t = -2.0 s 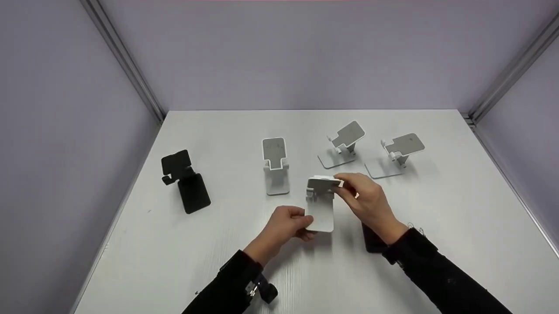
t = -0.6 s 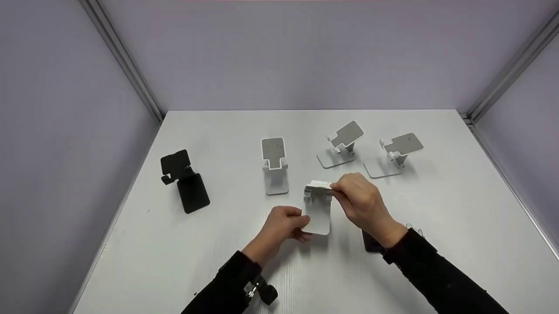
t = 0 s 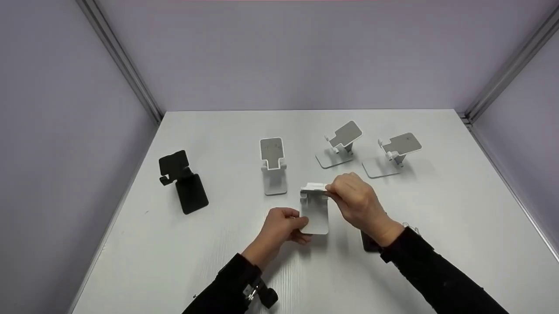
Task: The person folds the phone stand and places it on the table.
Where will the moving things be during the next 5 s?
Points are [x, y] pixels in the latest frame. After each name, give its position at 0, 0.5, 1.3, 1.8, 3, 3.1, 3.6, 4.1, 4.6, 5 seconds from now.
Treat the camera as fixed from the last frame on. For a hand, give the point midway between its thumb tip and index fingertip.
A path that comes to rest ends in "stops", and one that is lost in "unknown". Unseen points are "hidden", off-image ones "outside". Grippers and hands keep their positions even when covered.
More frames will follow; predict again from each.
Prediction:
white folding phone stand: [314, 208] [311, 202] [309, 199] [309, 200] [310, 203] [310, 204] [313, 212] [318, 220] [328, 222] [330, 223]
left hand: [306, 221] [304, 217] [301, 202] [302, 203] [303, 209] [303, 211] [307, 220] [308, 228] [301, 223] [284, 216]
right hand: [325, 192] [324, 200] [320, 210] [318, 209] [321, 210] [322, 212] [322, 220] [328, 228] [338, 229] [343, 232]

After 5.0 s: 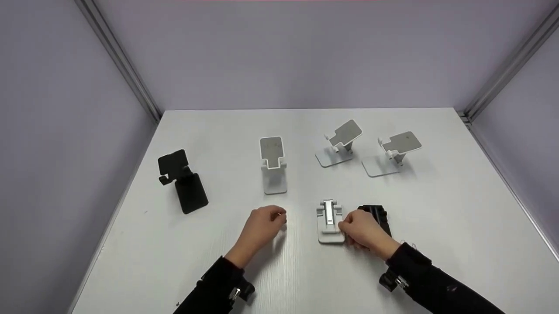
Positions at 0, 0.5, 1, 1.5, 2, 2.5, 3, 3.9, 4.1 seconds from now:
white folding phone stand: [273, 165] [273, 165] [273, 165] [273, 165] [273, 165] [273, 165] [275, 171] [295, 180] [302, 184]
left hand: [285, 215] [268, 210] [250, 196] [243, 185] [256, 167] [264, 162] [268, 164] [289, 175] [296, 177]
right hand: [343, 231] [346, 231] [345, 227] [344, 223] [340, 212] [334, 195] [329, 188] [326, 180] [322, 178]

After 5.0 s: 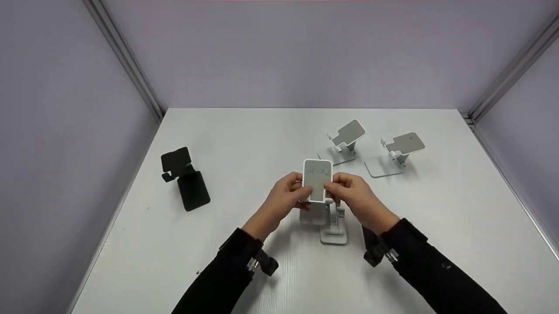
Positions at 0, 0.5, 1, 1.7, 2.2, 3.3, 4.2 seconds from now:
white folding phone stand: [316, 191] [317, 192] [317, 190] [314, 195] [315, 198] [315, 202] [311, 202]
left hand: [311, 187] [302, 182] [303, 203] [304, 212] [305, 216] stops

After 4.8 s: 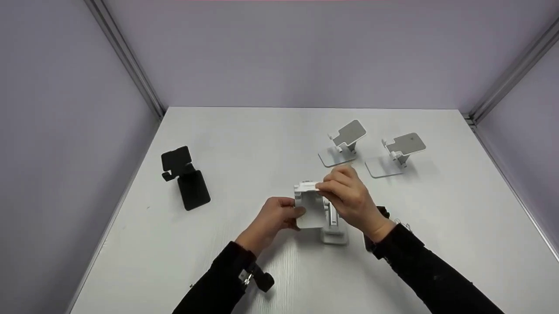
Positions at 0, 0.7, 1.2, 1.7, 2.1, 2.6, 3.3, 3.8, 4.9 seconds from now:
white folding phone stand: hidden [305, 195] [306, 195] [307, 196] [307, 198] [305, 199] [299, 207] [295, 216] [292, 219]

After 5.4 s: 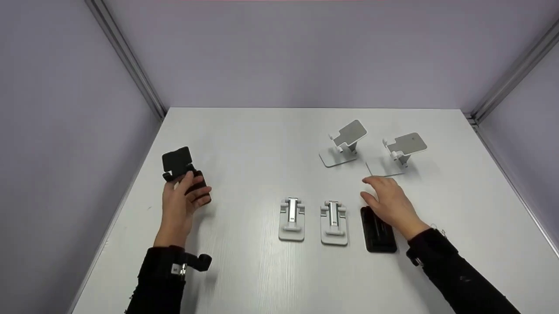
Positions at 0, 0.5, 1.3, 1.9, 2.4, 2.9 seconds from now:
black folding phone stand: [186, 176] [186, 177] [187, 181] [195, 173] [228, 171] [270, 185]
left hand: [187, 173] [171, 173] [172, 175] [178, 170] [219, 169] [261, 185]
right hand: [362, 188] [393, 194] [401, 202] unknown

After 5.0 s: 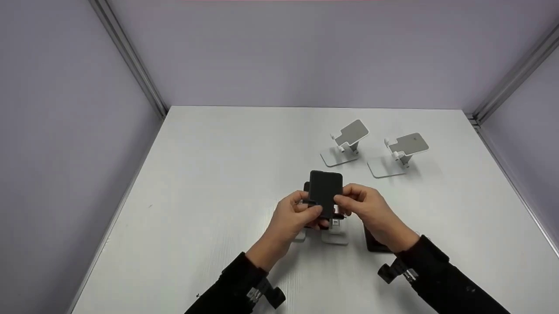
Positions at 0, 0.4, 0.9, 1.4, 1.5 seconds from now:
left hand: [320, 205] [308, 193] [308, 202] [309, 211] [309, 213]
right hand: [335, 200] [343, 193] stops

